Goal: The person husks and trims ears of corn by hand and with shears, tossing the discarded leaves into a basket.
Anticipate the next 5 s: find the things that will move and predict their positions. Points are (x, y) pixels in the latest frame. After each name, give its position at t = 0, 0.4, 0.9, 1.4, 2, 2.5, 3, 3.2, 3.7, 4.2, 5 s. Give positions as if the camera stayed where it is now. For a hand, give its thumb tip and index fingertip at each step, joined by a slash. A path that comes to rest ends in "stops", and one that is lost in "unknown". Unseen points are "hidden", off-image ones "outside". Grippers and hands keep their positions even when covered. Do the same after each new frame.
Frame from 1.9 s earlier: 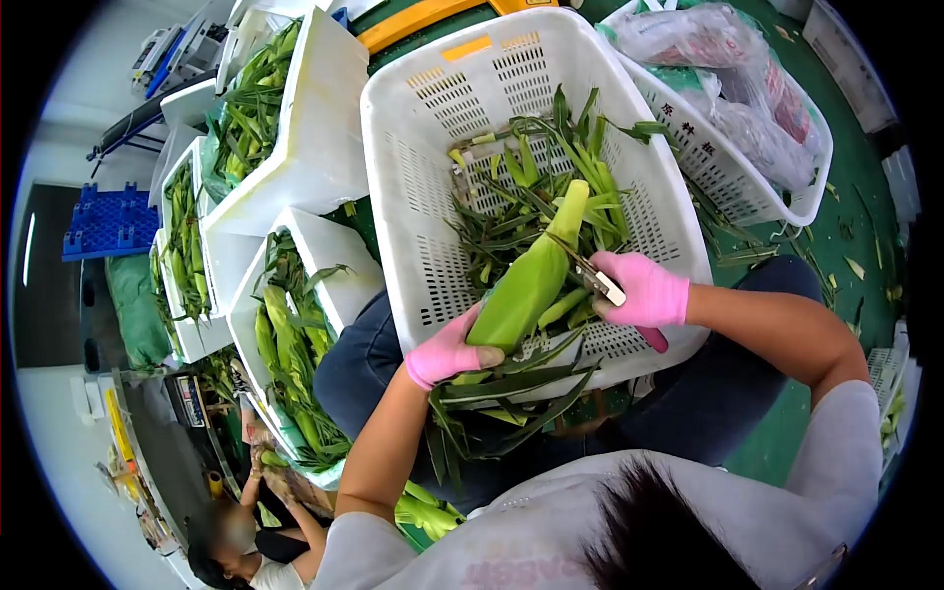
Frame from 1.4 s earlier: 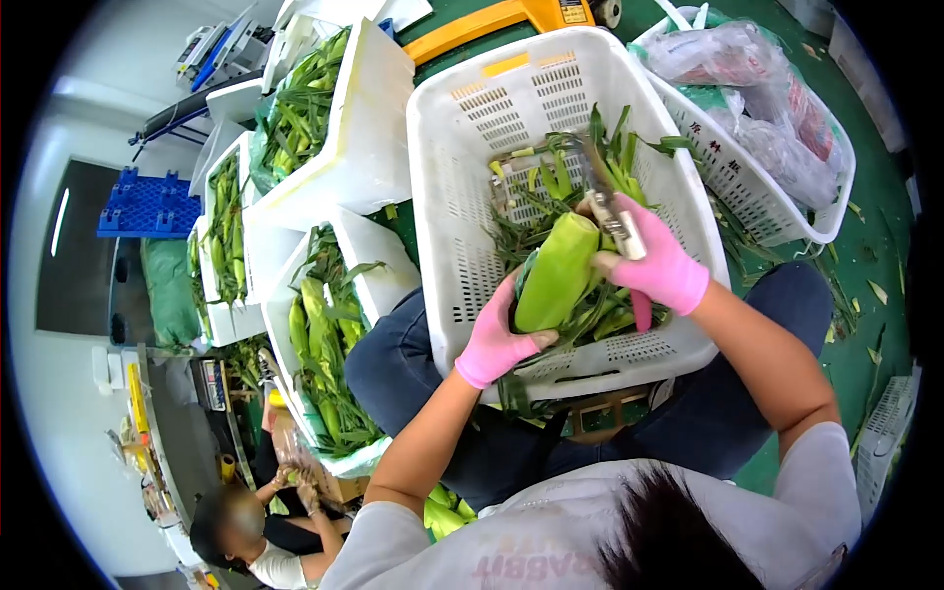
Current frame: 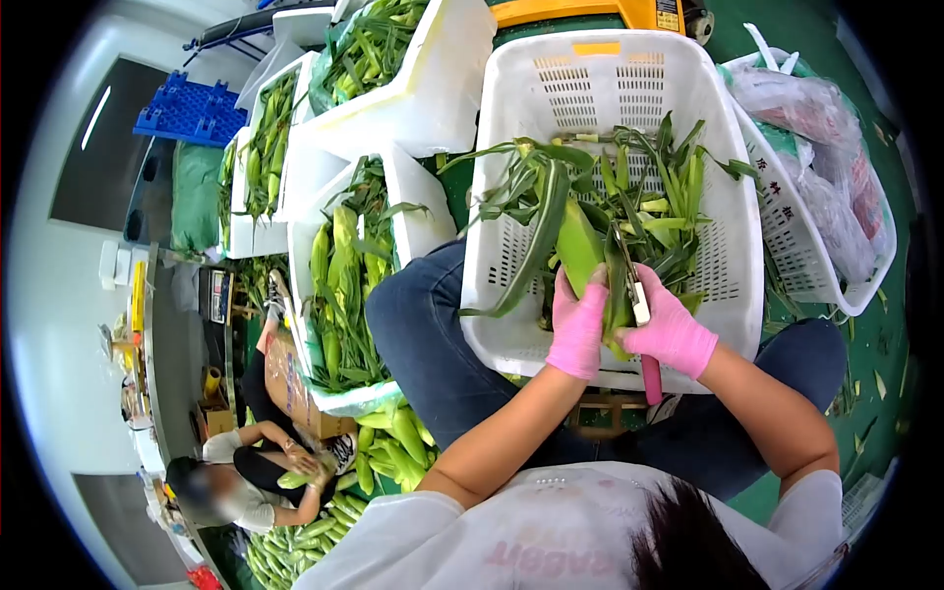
red-handled pruning shears: (637, 299) (633, 309) (628, 310) (695, 256) (655, 307) (655, 286) (653, 344) (646, 343) (594, 394) (593, 386) (668, 244)
ear of corn: (584, 258) (568, 247) (560, 245) (510, 274) (595, 273) (555, 296) (581, 332) (564, 336) (354, 476) (329, 504) hidden
ear of corn: (344, 251) (344, 251) (344, 251) (344, 251) (344, 251) (344, 251) (344, 251) (344, 251) (344, 251) (341, 244) (607, 225)
left hand: (600, 267)/(583, 252) (596, 268)/(559, 243) (601, 272)/(549, 244) (485, 269)/(539, 259) (587, 340)/(565, 281) (526, 306)/(566, 292) (567, 367)/(596, 319) (538, 362)/(594, 337) (380, 477)/(358, 474) (338, 257)/(328, 261) (547, 260)/(611, 257)
right hand: (612, 335)/(619, 272) (619, 337)/(614, 288) (612, 342)/(619, 279) (689, 272)/(700, 227) (642, 342)/(640, 262) (645, 294)/(642, 314) (641, 389)/(622, 322) (635, 388)/(628, 356) (579, 376)/(552, 390) (571, 398)/(551, 393) (638, 274)/(629, 216)

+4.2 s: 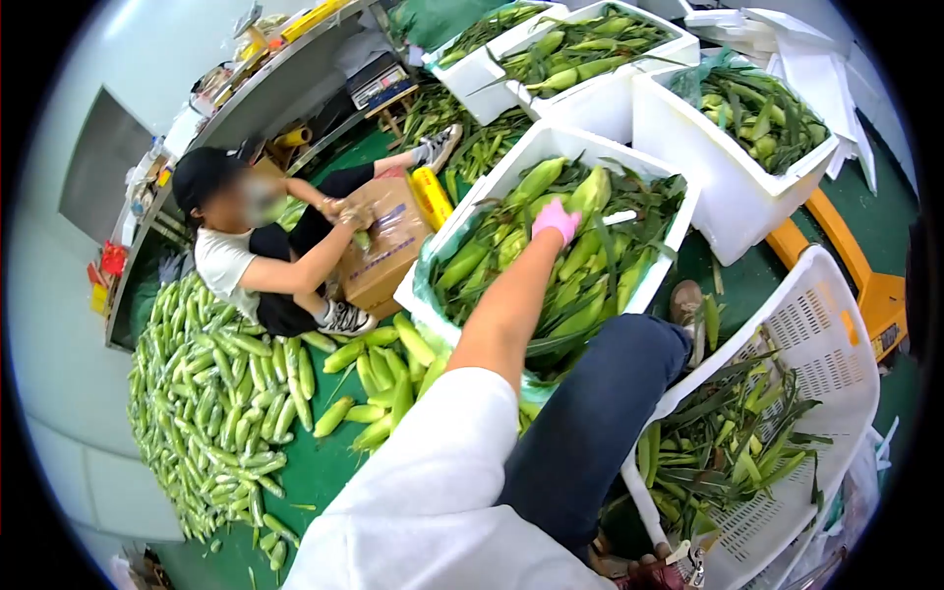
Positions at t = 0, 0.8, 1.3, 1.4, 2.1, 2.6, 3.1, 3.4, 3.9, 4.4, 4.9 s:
red-handled pruning shears: (684, 562) (794, 530) (793, 521) (786, 517) (794, 509) (819, 508) (785, 518) (738, 521) (792, 512) (754, 536) (786, 516)
ear of corn: (583, 202) (790, 486) (788, 438) (779, 446) (761, 454) (767, 486) (781, 455) (749, 437) (739, 443) (737, 488) (656, 466)
left hand: (578, 214)/(560, 201) (782, 493)/(778, 508) (760, 484)/(797, 433) (752, 476)/(796, 434) (741, 489)/(776, 439) (761, 519)/(767, 493) (790, 471)/(809, 450) (777, 467)/(765, 431) (774, 428)/(784, 428) (726, 532)/(759, 482) (652, 490)/(681, 478)
right hand: (668, 558)/(645, 534) (778, 534)/(800, 495) (777, 531)/(805, 503) (770, 530)/(797, 498) (781, 509)/(783, 498) (809, 513)/(824, 499) (762, 530)/(779, 495) (722, 532)/(753, 498) (781, 514)/(805, 497) (730, 556)/(763, 511) (787, 525)/(779, 504)

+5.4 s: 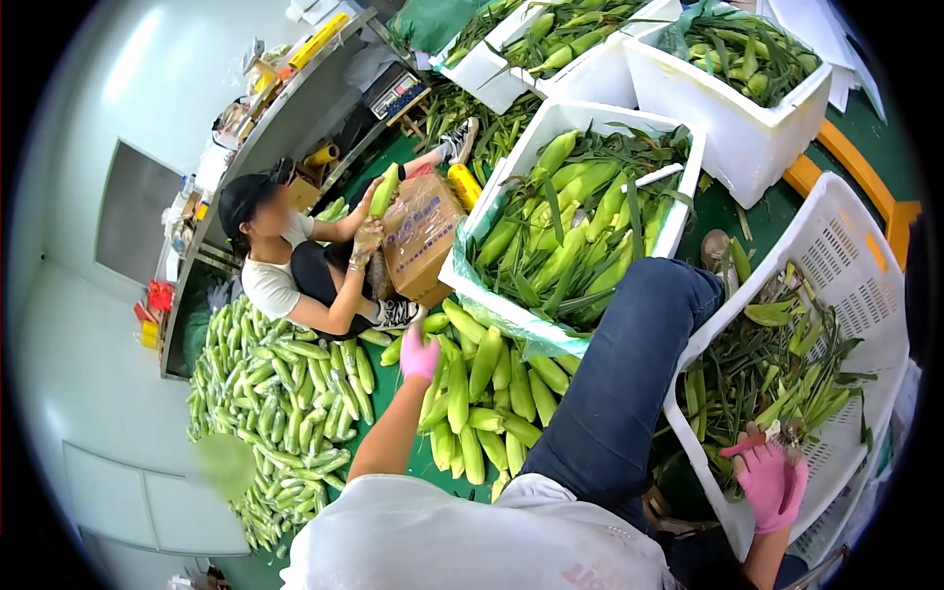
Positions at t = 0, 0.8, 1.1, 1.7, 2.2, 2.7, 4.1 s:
red-handled pruning shears: (770, 438) (789, 435) (819, 446) (805, 460) (819, 471) (813, 442) (800, 462)
ear of corn: hidden (508, 215) (722, 260) (784, 413) (780, 411) (813, 375) (789, 417)
left hand: (436, 341)/(423, 326) (484, 243)/(500, 241) (716, 297)/(726, 286) (731, 459)/(771, 402) (748, 408)/(780, 390) (799, 401)/(792, 382) (783, 453)/(797, 396)
right hand: (799, 446)/(767, 426) (804, 446)/(785, 424) (796, 473)/(812, 420) (789, 474)/(823, 433) (814, 473)/(839, 445) (792, 448)/(805, 427) (778, 484)/(783, 464)

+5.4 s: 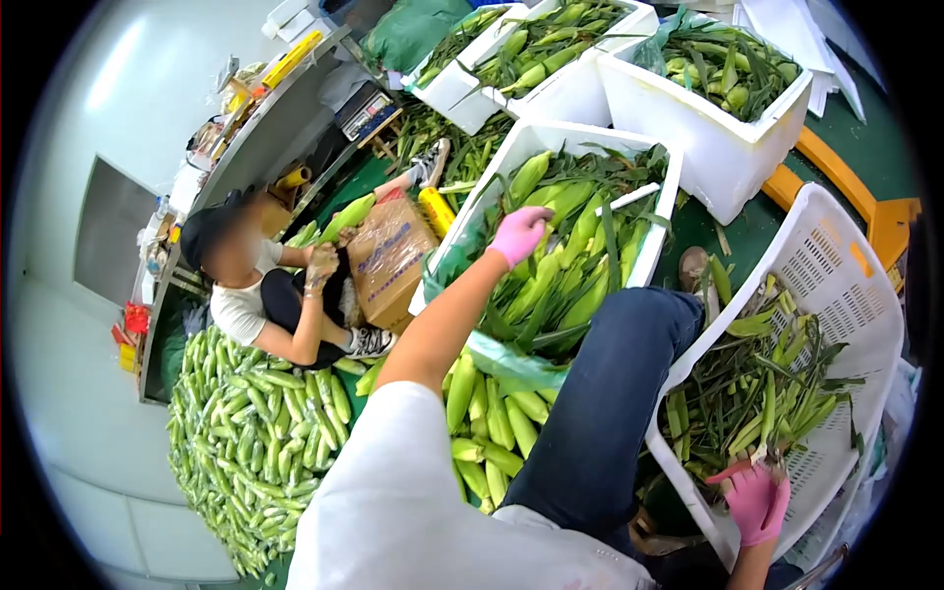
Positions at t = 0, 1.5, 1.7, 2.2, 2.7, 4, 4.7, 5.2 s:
red-handled pruning shears: (764, 460) (815, 483) (801, 471) (805, 463) (783, 480) (793, 477) (759, 518) (733, 509)
ear of corn: (561, 205) (788, 440) (786, 433) (779, 417) (765, 443) (781, 433) (727, 480) (435, 407)
left hand: (537, 221)/(544, 213) (793, 455)/(780, 426) (799, 442)/(775, 424) (796, 404)/(761, 430) (779, 458)/(755, 440) (777, 460)/(780, 414) (743, 468)/(731, 484) (426, 380)/(451, 374)
right hand: (779, 470)/(755, 451) (793, 507)/(826, 453) (789, 490)/(805, 454) (793, 479)/(798, 463) (764, 504)/(783, 458) (772, 505)/(796, 458) (739, 553)/(736, 517) (763, 498)/(750, 476)

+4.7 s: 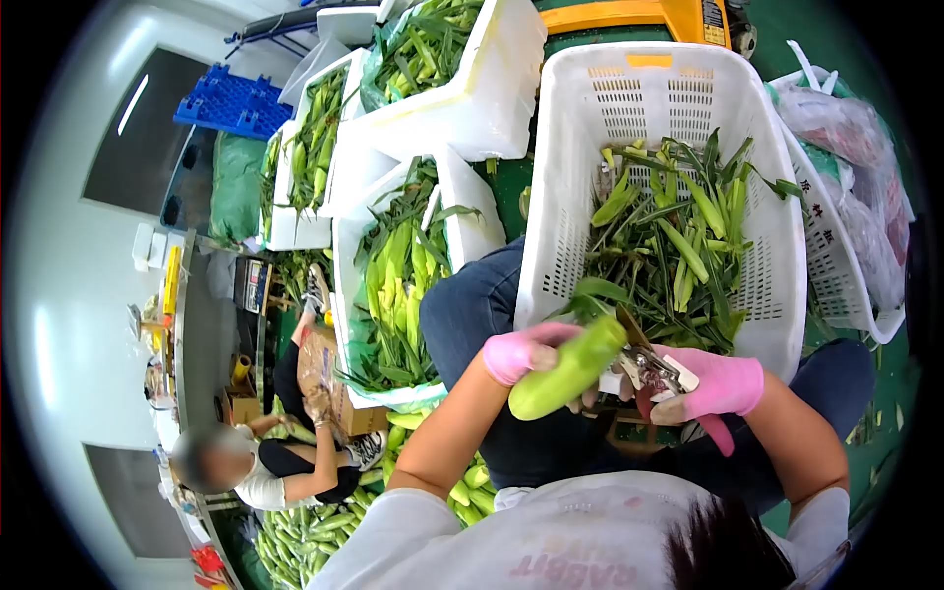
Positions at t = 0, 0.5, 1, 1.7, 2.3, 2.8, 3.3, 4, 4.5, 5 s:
red-handled pruning shears: (658, 370) (657, 372) (637, 401) (628, 310) (664, 279) (670, 359) (696, 297) (708, 283) (687, 331) (690, 307)
ear of corn: (568, 369) (394, 458) hidden hidden hidden hidden hidden hidden hidden hidden
ear of corn: hidden hidden hidden (397, 260) (387, 251) (628, 318) (613, 274) (605, 297) (592, 315) (545, 213)
left hand: (546, 355)/(603, 362) (370, 444)/(393, 429) (375, 294)/(371, 287) (404, 263)/(393, 273) (383, 255)/(394, 258) (613, 290)/(653, 282) (627, 315)/(596, 252) (619, 320)/(599, 256) (574, 361)/(600, 296) (566, 224)/(535, 182)
right hand: (655, 418)/(632, 387) (673, 342)/(650, 332) (644, 396)/(628, 383) (651, 346)/(619, 326) (661, 316)/(651, 278) (660, 391)/(673, 317) (687, 336)/(702, 266) (691, 319)/(687, 297) (678, 364)/(675, 323) (684, 341)/(657, 318)

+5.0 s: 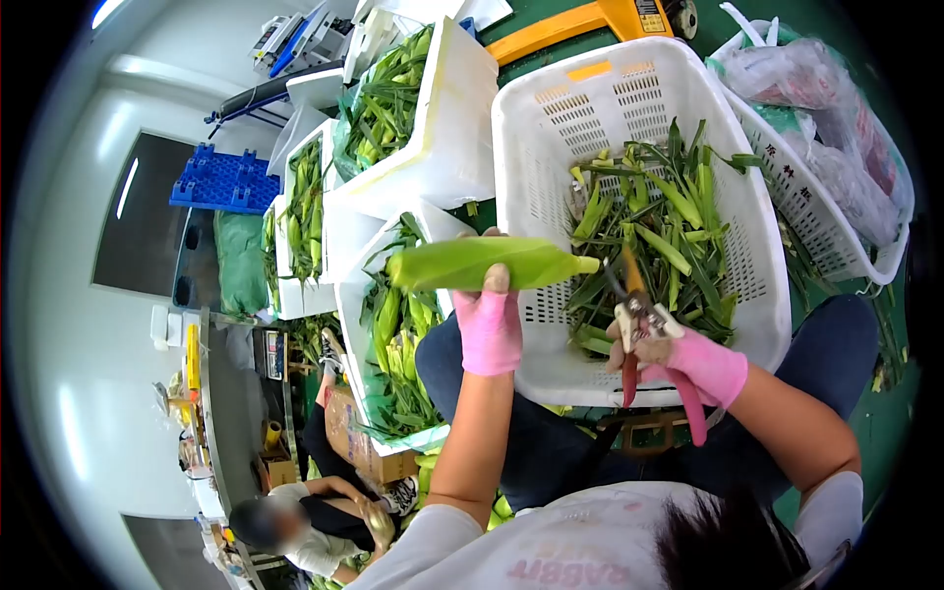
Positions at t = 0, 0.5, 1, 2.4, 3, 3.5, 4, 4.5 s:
red-handled pruning shears: (642, 317) (641, 300) (641, 377) (705, 273) (706, 264) (753, 294) (619, 348) (598, 330)
ear of corn: (484, 264) (561, 286) (492, 332) (646, 328) (648, 330) (684, 291) (377, 461) hidden
left hand: (498, 272)/(474, 236) (528, 320)/(543, 260) (474, 296)/(511, 280) (614, 305)/(619, 306) (614, 292)/(604, 252) (609, 309)/(651, 324) (399, 478)/(390, 469) (379, 402)/(376, 392)
right hand: (635, 352)/(615, 334) (622, 333)/(627, 272) (644, 436)/(617, 424) (661, 333)/(664, 251) (667, 313)/(674, 243) (703, 309)/(715, 259) (636, 336)/(606, 340) (619, 319)/(582, 329)

